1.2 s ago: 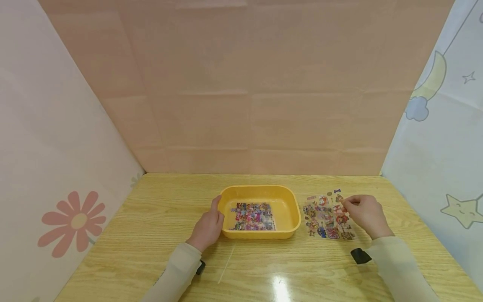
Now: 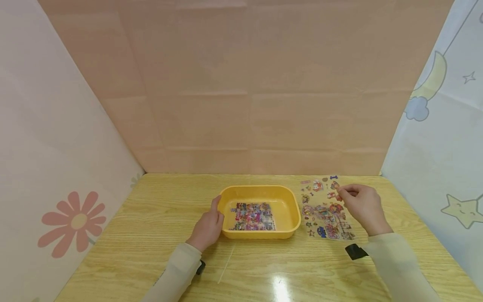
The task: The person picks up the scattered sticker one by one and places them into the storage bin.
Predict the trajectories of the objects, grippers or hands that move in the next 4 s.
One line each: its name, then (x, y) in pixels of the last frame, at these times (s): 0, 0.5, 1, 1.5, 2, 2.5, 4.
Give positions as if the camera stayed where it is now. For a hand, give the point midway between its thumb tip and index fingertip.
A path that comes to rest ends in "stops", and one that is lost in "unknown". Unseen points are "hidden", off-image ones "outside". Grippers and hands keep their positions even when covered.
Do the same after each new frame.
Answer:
clear sticker sheet with red cartoon figures and a blue bone: (322, 195) (319, 191) (316, 186) (310, 186) (297, 189) (287, 191) (261, 211)
right hand: (344, 191) (340, 186) (340, 182) (332, 182) (318, 183) (306, 185) (279, 205)

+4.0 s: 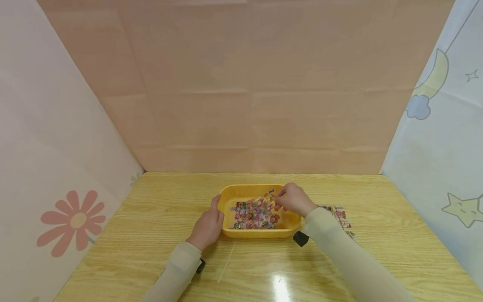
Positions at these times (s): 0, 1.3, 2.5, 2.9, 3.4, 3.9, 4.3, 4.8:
clear sticker sheet with red cartoon figures and a blue bone: (261, 210) (249, 215) stops
clear sticker sheet with blue and pink cartoon figures: (336, 216) (336, 216) (336, 216) (325, 223) (325, 224) (325, 223) (322, 222) (321, 219)
right hand: (279, 204) (283, 201) (332, 220) (335, 222) (337, 224) (341, 226) (337, 226) (334, 226)

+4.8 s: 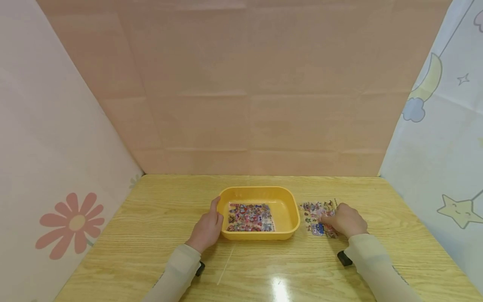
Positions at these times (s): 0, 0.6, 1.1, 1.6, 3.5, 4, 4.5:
clear sticker sheet with blue and pink cartoon figures: (320, 218) (320, 218) (320, 218) (320, 216) (326, 201) (316, 199) (303, 197)
right hand: (333, 227) (337, 223) (345, 212) (347, 208) (351, 197) (341, 194) (326, 193)

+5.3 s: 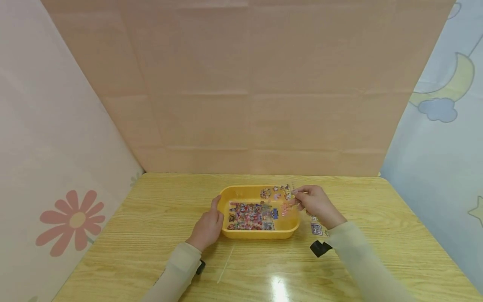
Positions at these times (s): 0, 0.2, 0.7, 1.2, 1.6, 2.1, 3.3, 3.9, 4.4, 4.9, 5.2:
clear sticker sheet with blue and pink cartoon figures: (278, 203) (273, 205) (264, 209) (261, 212) (259, 212) (257, 214) stops
right hand: (299, 195) (293, 197) (283, 198) (278, 201) (278, 201) (279, 202) (298, 199) (323, 202) (336, 218) (334, 229) (333, 229)

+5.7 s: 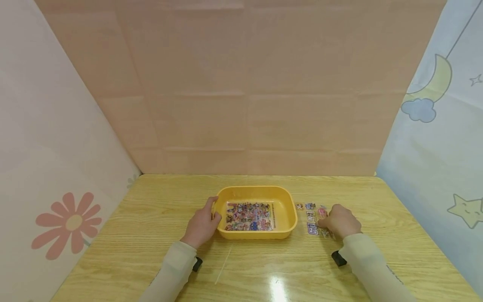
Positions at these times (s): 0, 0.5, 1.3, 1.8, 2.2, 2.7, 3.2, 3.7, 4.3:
clear sticker sheet with square cartoon pictures: (315, 219) (315, 218) (315, 218) (315, 218) (317, 214) (319, 210) (321, 200) (321, 194) (304, 192)
right hand: (330, 227) (328, 227) (333, 223) (340, 216) (342, 209) (345, 204) (347, 196) (346, 191) (328, 189)

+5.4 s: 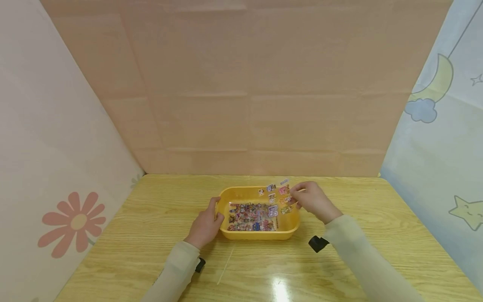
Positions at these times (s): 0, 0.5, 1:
clear sticker sheet with square cartoon pictures: (275, 199) (265, 206) (260, 211)
right hand: (295, 194) (282, 199) (276, 205)

